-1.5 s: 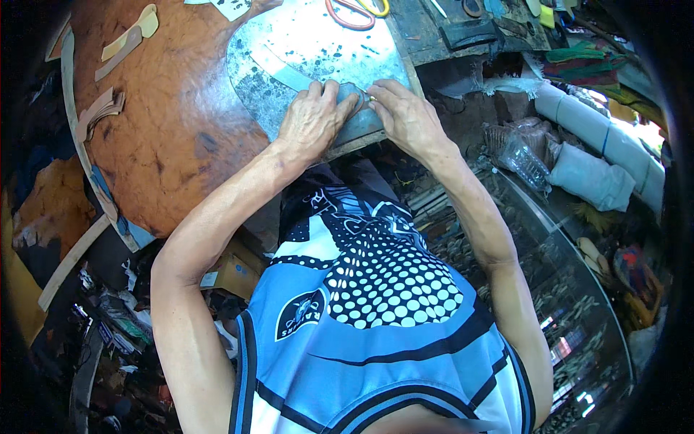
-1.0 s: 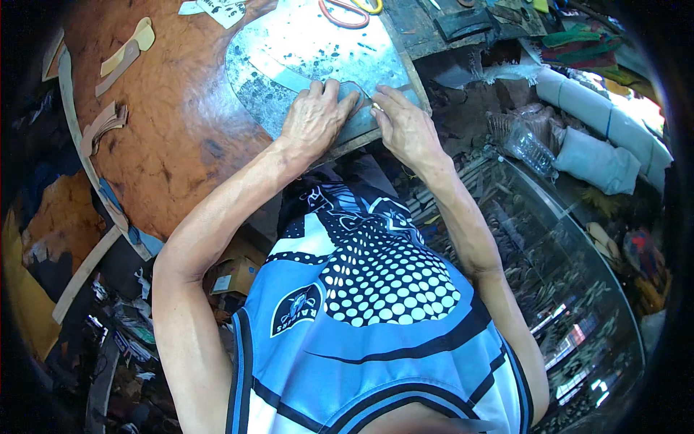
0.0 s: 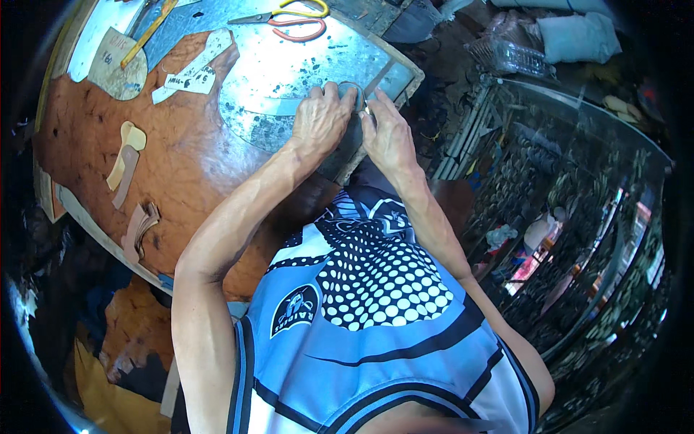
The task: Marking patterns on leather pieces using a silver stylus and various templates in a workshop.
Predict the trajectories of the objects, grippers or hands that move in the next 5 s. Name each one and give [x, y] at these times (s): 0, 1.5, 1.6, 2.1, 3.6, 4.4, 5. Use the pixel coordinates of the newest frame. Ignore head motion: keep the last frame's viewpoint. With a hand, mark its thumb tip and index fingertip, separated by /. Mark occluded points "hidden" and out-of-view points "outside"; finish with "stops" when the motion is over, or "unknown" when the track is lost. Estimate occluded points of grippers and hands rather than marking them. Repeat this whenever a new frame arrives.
silver stylus tool: [367, 107] [366, 82] [363, 75] [385, 94] hidden hidden hidden
curved metal template: [284, 106] [312, 98] [306, 98] [314, 92] [318, 106] [319, 102] [326, 105]
round-ended brown leather strip: hidden hidden [298, 92] [305, 105] [127, 220] [122, 219] [145, 240]
angular brown leather piece: [136, 228] [136, 228] [136, 228] [136, 228] [124, 173] [148, 222] [148, 222]
left hand: [346, 109]/[348, 91] [365, 141]/[349, 115] [360, 136]/[345, 114] [313, 119]/[310, 114] [129, 170]/[129, 168] [132, 226]/[134, 228] [155, 138]/[142, 148]
right hand: [364, 115]/[369, 102] [355, 94]/[359, 78] [354, 88]/[357, 79] [361, 85]/[362, 84] [360, 121]/[355, 99] [362, 116]/[356, 96] [367, 118]/[360, 99]

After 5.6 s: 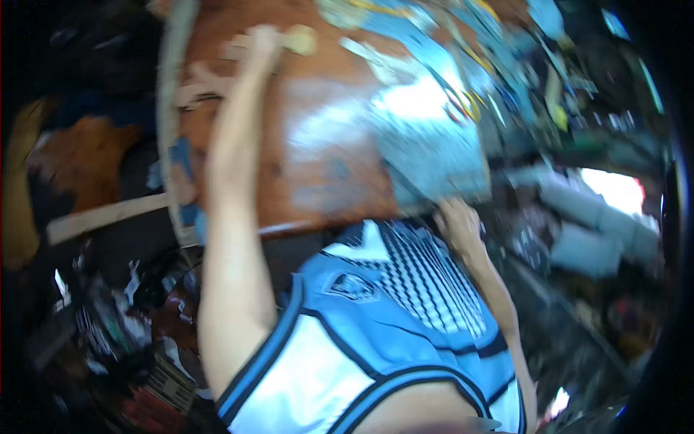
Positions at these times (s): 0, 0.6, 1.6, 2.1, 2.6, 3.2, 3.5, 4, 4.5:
silver stylus tool: hidden [484, 206] [461, 171] [448, 176] [448, 174] [448, 174] [459, 176] [442, 199] [432, 193]
curved metal template: [412, 187] [465, 171] [434, 142] [422, 153] [422, 150] [423, 151] [426, 156] [431, 158] [430, 160]
round-ended brown leather strip: [255, 48] [427, 142] [427, 142] hidden hidden hidden hidden hidden hidden
left hand: [269, 33]/[270, 36] [391, 171]/[396, 171] [429, 199]/[427, 205] [419, 169]/[402, 134] unknown
right hand: [438, 218]/[438, 202] [481, 206]/[482, 194] [453, 172]/[448, 157] [443, 176]/[437, 160] [443, 175]/[437, 159] [444, 175]/[438, 159] [454, 171]/[452, 157] [441, 208]/[443, 189] [434, 206]/[434, 190]

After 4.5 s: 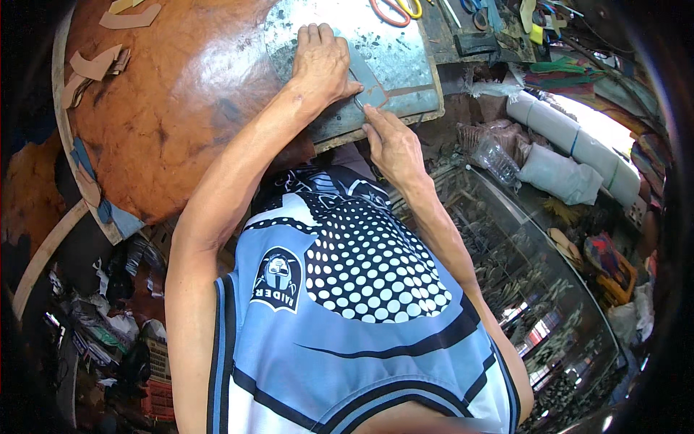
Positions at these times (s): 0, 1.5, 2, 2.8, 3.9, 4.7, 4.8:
silver stylus tool: [364, 112] [369, 127] [382, 122] [379, 112] [364, 99] [357, 85] [359, 88]
curved metal template: [360, 71] [357, 70] [355, 74] [351, 69] [324, 68] [322, 56] [323, 56]
left hand: [354, 81]/[332, 44] [346, 90]/[325, 42] [347, 92]/[330, 46] [350, 98]/[330, 49] [337, 100]/[310, 60] [350, 102]/[341, 86] [351, 102]/[342, 86]
right hand: [369, 127]/[367, 108] [366, 129]/[367, 114] [385, 126]/[374, 108] [398, 111]/[379, 105] [389, 89]/[368, 89] [361, 91]/[356, 76] [364, 93]/[358, 80]

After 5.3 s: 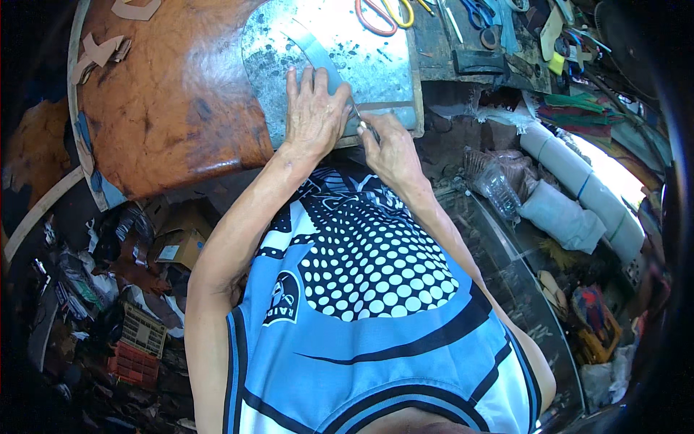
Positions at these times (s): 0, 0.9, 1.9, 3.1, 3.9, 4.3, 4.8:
silver stylus tool: [361, 123] [383, 111] [443, 139] [415, 141] [411, 142] stops
curved metal template: [324, 63] [353, 66] [419, 46] [388, 72] [373, 67] [374, 69] [363, 68]
round-ended brown leather strip: hidden hidden [404, 81] outside outside outside outside
angular brown leather piece: [100, 51] [100, 51] [100, 51] [100, 51] [100, 51] [113, 25] outside
left hand: [346, 106]/[342, 89] [356, 97]/[355, 85] [391, 88]/[398, 87] outside outside [166, 12]/[140, 13] outside
right hand: [365, 130]/[365, 118] [372, 114]/[385, 97] [434, 107]/[436, 111] [404, 118]/[407, 119] [398, 117]/[402, 111] [398, 118]/[401, 112] [392, 118]/[394, 112]

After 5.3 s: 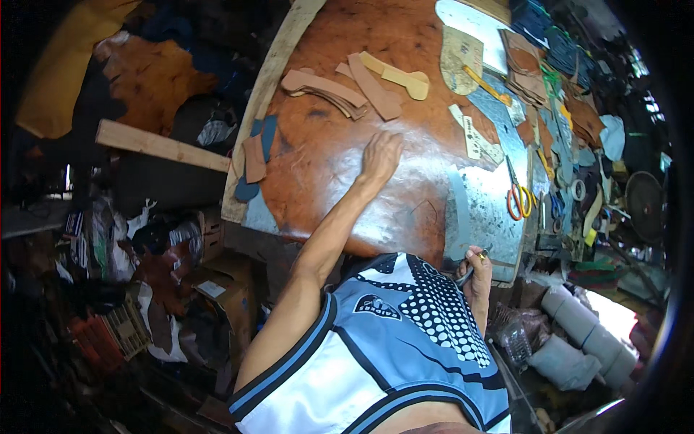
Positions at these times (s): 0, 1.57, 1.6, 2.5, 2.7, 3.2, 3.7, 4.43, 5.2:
silver stylus tool: [471, 271] [468, 271] [467, 271] [470, 269] [468, 269] [466, 270] [492, 199] [506, 172] [483, 234]
curved metal template: [461, 214] [457, 213] [456, 213] [457, 214] [456, 213] [455, 214] [477, 146] [452, 107] hidden
round-ended brown leather strip: [384, 89] [384, 89] [384, 89] [384, 89] [372, 79] [353, 76] stops
angular brown leather piece: [374, 88] [359, 74] [358, 74] [308, 83] [315, 88] stops
short yellow leather piece: [409, 81] [409, 81] [409, 81] [409, 81] [409, 81] [411, 85] [410, 81] [481, 218] [475, 218]
short labeled paper template: [472, 138] [472, 138] [472, 138] [472, 138] [472, 138] [472, 138] [478, 143] [488, 150] [466, 218]
left hand: [402, 145]/[399, 134] [379, 104]/[373, 90] [375, 101]/[369, 92] [361, 101]/[352, 92] [391, 110]/[383, 94] [404, 91]/[404, 81] [396, 82]/[396, 77] [459, 241]/[463, 228] [457, 232]/[450, 203]
right hand: [468, 251]/[469, 249] [467, 249]/[465, 251] [466, 249]/[465, 252] [468, 249]/[466, 251] [467, 248]/[465, 249] [466, 250]/[464, 252] [487, 182]/[483, 185] [494, 163]/[493, 161] [480, 237]/[481, 225]

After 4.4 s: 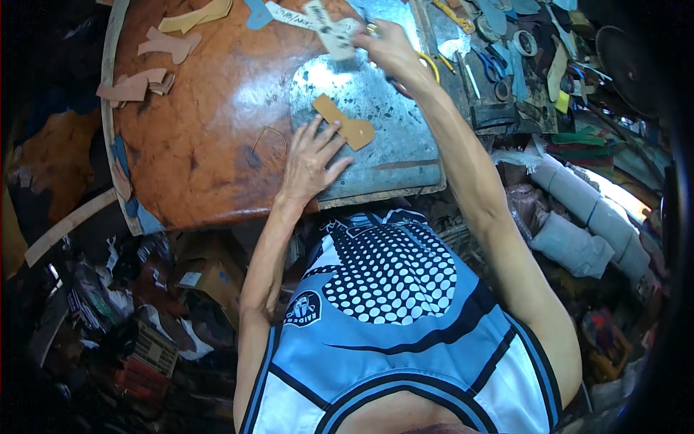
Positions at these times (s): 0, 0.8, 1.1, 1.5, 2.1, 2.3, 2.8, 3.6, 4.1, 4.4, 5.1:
silver stylus tool: [380, 43] [377, 134] [374, 133] [373, 135] [371, 135] [370, 136] [388, 127] [373, 133] [374, 125] [366, 128] [360, 129]
short yellow leather piece: [344, 122] [338, 126] [337, 125] [335, 127] [334, 127] [331, 128] [338, 133] [334, 127] hidden hidden hidden
short labeled paper template: [331, 29] [338, 124] [336, 123] [335, 126] [334, 127] [331, 127] [337, 130] [334, 123] [332, 120] stops
left hand: [344, 154]/[342, 138] [341, 143]/[314, 113] [337, 141]/[311, 111] [333, 142]/[309, 112] [333, 143]/[309, 115] [330, 144]/[308, 116] [331, 140]/[322, 118] [335, 144]/[323, 118] [341, 152]/[353, 136] [341, 154]/[355, 138] [344, 153]/[347, 136]
right hand: [352, 40]/[356, 38] [373, 140]/[372, 122] [370, 140]/[369, 123] [367, 138]/[366, 123] [367, 141]/[365, 125] [365, 142]/[363, 126] [384, 137]/[385, 117] [367, 140]/[365, 122] [382, 138]/[373, 116] [375, 134]/[368, 120] [364, 136]/[357, 119]

